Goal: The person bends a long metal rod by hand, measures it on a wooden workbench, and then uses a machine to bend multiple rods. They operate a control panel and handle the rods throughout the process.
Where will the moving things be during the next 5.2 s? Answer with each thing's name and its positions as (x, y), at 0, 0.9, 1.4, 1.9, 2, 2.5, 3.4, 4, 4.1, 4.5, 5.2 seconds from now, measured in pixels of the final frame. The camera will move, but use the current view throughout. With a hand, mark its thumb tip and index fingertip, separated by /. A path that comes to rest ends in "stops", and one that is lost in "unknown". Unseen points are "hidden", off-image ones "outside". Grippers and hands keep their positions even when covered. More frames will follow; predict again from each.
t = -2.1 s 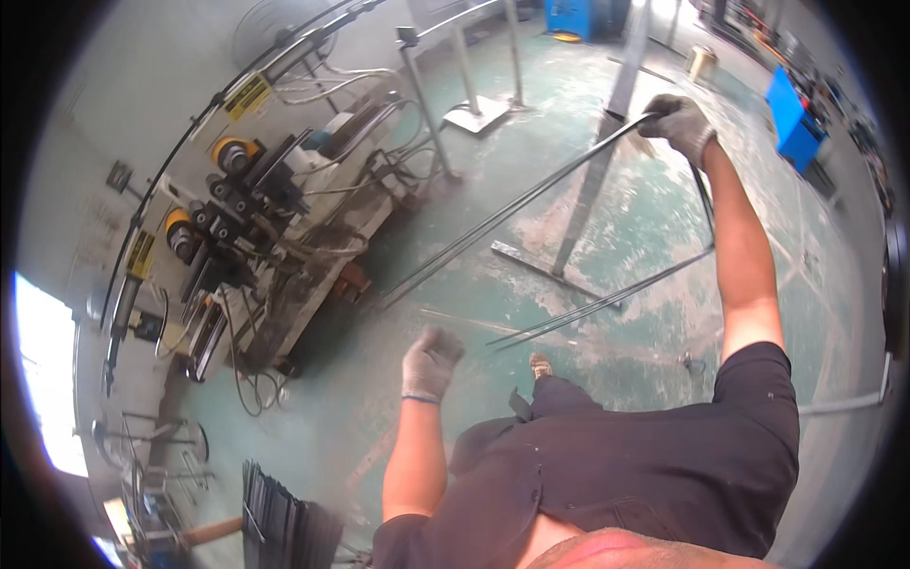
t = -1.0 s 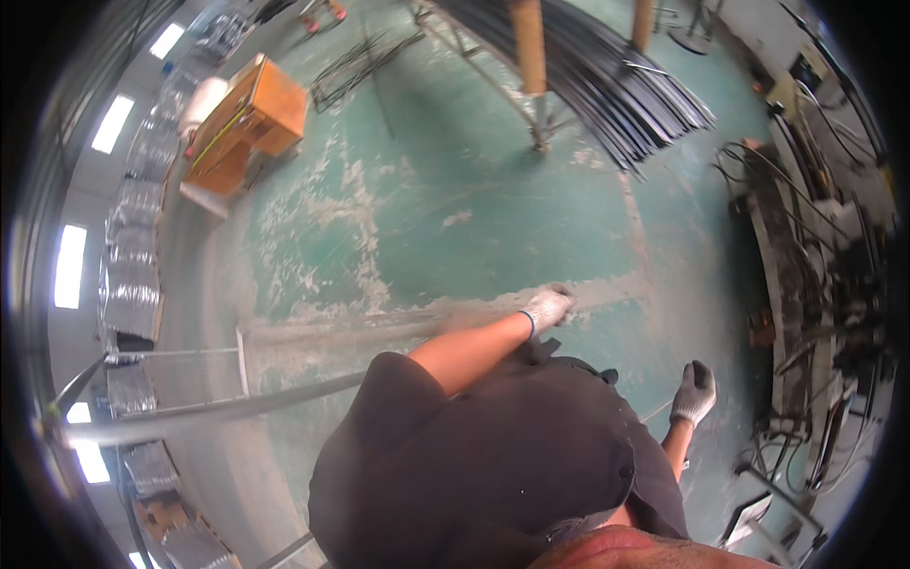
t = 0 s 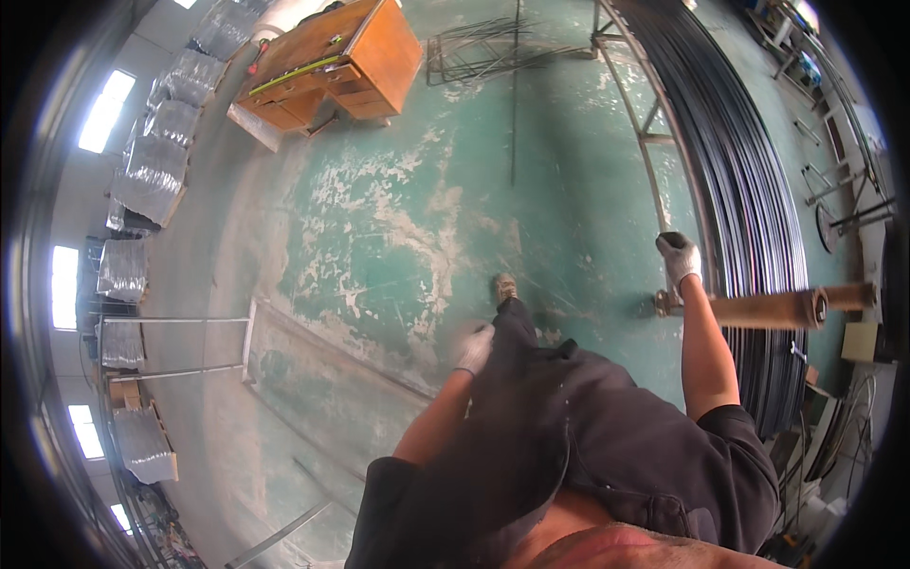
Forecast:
green tape measure: hidden (336, 35) (336, 35) (343, 41) (363, 39) (472, 63) (684, 398) (711, 545) (709, 568) outside hidden
left hand: (492, 324)/(493, 326) (368, 70)/(365, 71) (341, 54)/(339, 47) (348, 53)/(348, 53) (369, 43)/(369, 46) (494, 66)/(488, 77) (693, 400)/(675, 401) (717, 538)/(705, 539) outside/(702, 565) outside unknown
right hand: (659, 240)/(660, 237) (556, 124)/(560, 131) (528, 100)/(534, 107) (473, 94)/(481, 104) (464, 91)/(474, 101) (472, 167)/(480, 180) (434, 349)/(428, 349) outside outside outside unknown

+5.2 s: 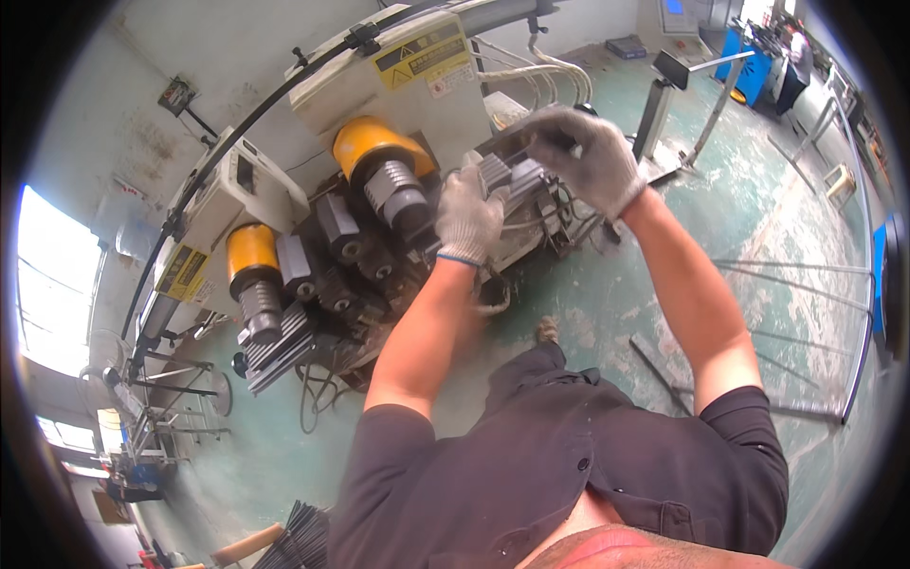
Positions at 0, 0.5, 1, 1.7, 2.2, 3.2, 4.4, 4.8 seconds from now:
metal hex key: hidden hidden hidden hidden (653, 68) (667, 106) (660, 102) (658, 108)
left hand: (503, 194)/(478, 174) (494, 188)/(474, 171) (461, 177)/(441, 183) (580, 159)/(567, 167) (674, 76)/(648, 91) (678, 88)/(653, 88) stops
right hand: (534, 151)/(530, 130) outside (392, 31)/(388, 29) (662, 9)/(652, 6) (664, 59)/(658, 60) (655, 87)/(653, 96) (679, 88)/(670, 88) (670, 92)/(666, 93)

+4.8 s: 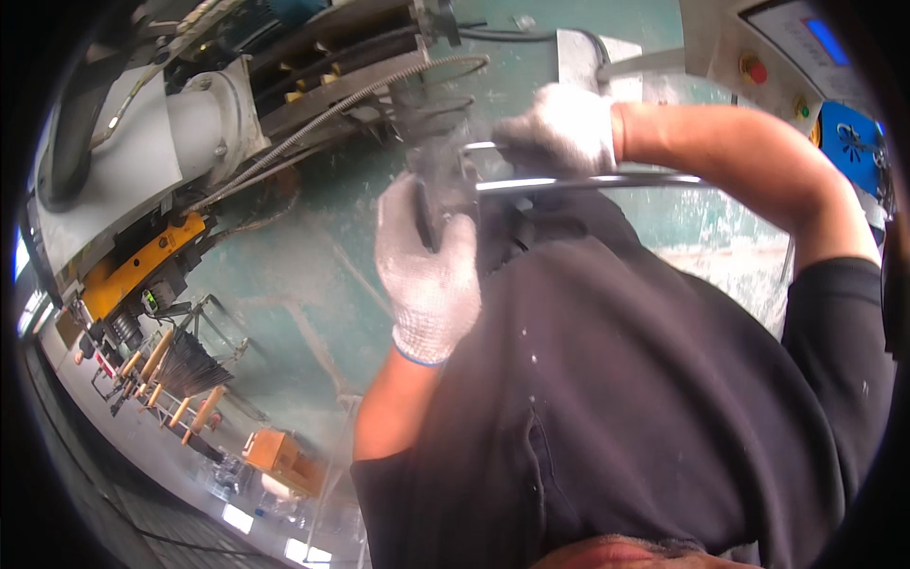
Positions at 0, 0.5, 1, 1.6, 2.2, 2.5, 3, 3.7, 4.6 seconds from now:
green tape measure: (155, 299) (155, 299) (155, 299) (155, 299) (155, 299) (155, 299) (155, 299) (154, 290) (179, 331)
metal hex key: (493, 145) (469, 147) (462, 151) (459, 152) (464, 146) (470, 142) (516, 130) (546, 183) hidden
dark stop plate on a long shiny rod: (439, 192) (436, 196) (434, 189) (439, 195) (438, 195) (438, 195) (440, 207) (435, 223) (435, 223)
left hand: (454, 224)/(427, 180) (454, 227)/(418, 179) (449, 213)/(432, 179) (455, 219)/(427, 179) (456, 220)/(426, 177) (456, 219)/(431, 180) (471, 212)/(429, 172) (162, 279)/(141, 281) (190, 325)/(173, 305)
right hand: (518, 162)/(517, 146) (459, 161)/(459, 146) (469, 175)/(454, 177) (471, 174)/(452, 174) (468, 139)/(490, 153) (486, 141)/(504, 144) (555, 150)/(541, 137) (649, 268)/(671, 231) (179, 334)/(187, 324)

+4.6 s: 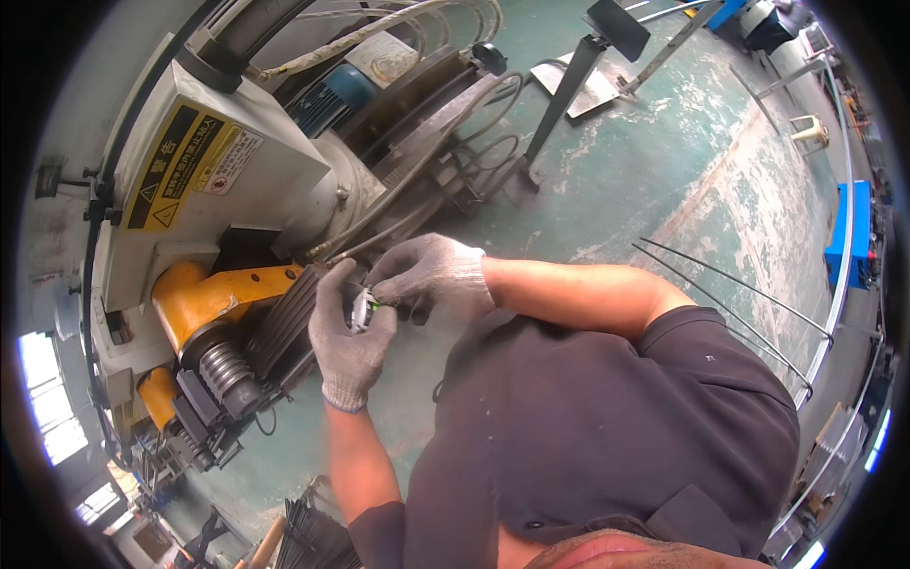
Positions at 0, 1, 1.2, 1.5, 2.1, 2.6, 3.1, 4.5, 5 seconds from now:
green tape measure: (363, 309) (277, 405) (269, 406) (270, 397) (279, 375) (280, 375) (278, 373) hidden hidden
left hand: (379, 307)/(350, 266) (295, 389)/(292, 388) (284, 383)/(277, 387) (283, 371)/(266, 381) (286, 364)/(269, 377) (280, 363)/(267, 376) (280, 361)/(265, 376) (310, 470)/(305, 462) (341, 524)/(342, 518)
right hand: (370, 293)/(377, 295) (510, 156)/(493, 170) (545, 113)/(529, 124) (545, 97)/(540, 104) (575, 80)/(559, 86) (577, 78)/(559, 83) (578, 79)/(560, 83) (180, 44)/(165, 38) (181, 481)/(167, 475)

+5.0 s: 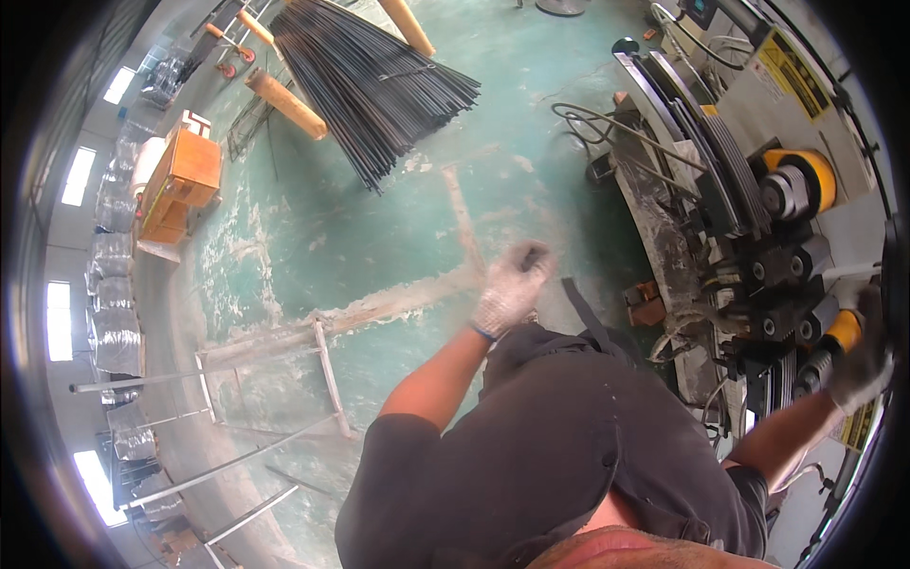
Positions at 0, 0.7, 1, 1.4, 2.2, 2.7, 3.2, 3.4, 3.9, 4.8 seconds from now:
left hand: (549, 260)/(542, 254) (383, 187)/(388, 195) (351, 164)/(354, 170) (357, 133)/(360, 139) (343, 127)/(348, 132) (349, 124)/(355, 131) (350, 122)/(355, 129) (352, 121)/(357, 127) (377, 136)/(380, 141) (539, 236)/(538, 236)
right hand: (843, 270)/(851, 250) (431, 125)/(447, 115) (427, 133)/(439, 123) (426, 133)/(436, 132) (398, 124)/(418, 125) (386, 104)/(390, 113) (376, 109)/(381, 119) (383, 111)/(391, 121) (393, 134)/(416, 138) (599, 332)/(613, 334)

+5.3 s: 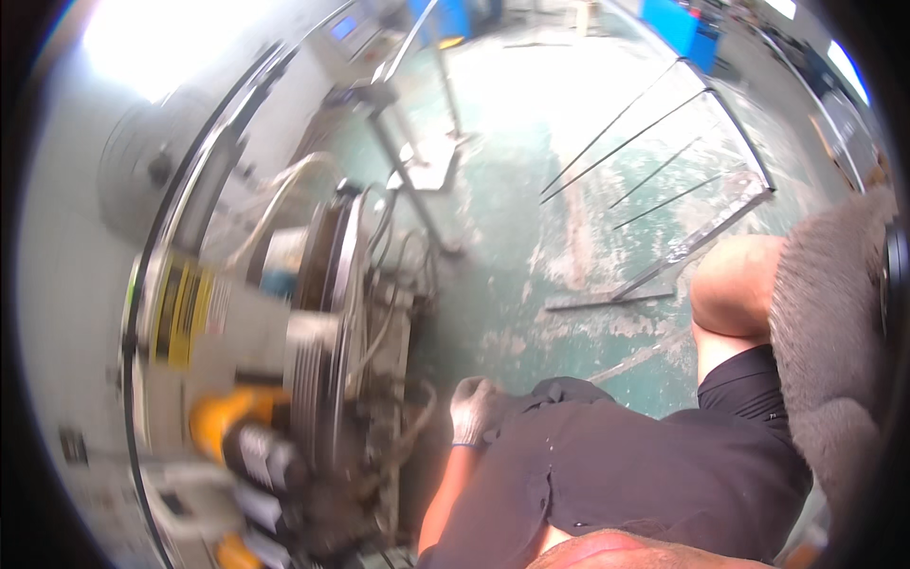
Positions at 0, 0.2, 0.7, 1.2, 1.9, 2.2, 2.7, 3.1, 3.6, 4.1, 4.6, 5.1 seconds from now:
left hand: (482, 383)/(482, 381) (477, 294)/(478, 296) (462, 123)/(457, 122) (416, 54)/(408, 50) (400, 94)/(394, 102) stops

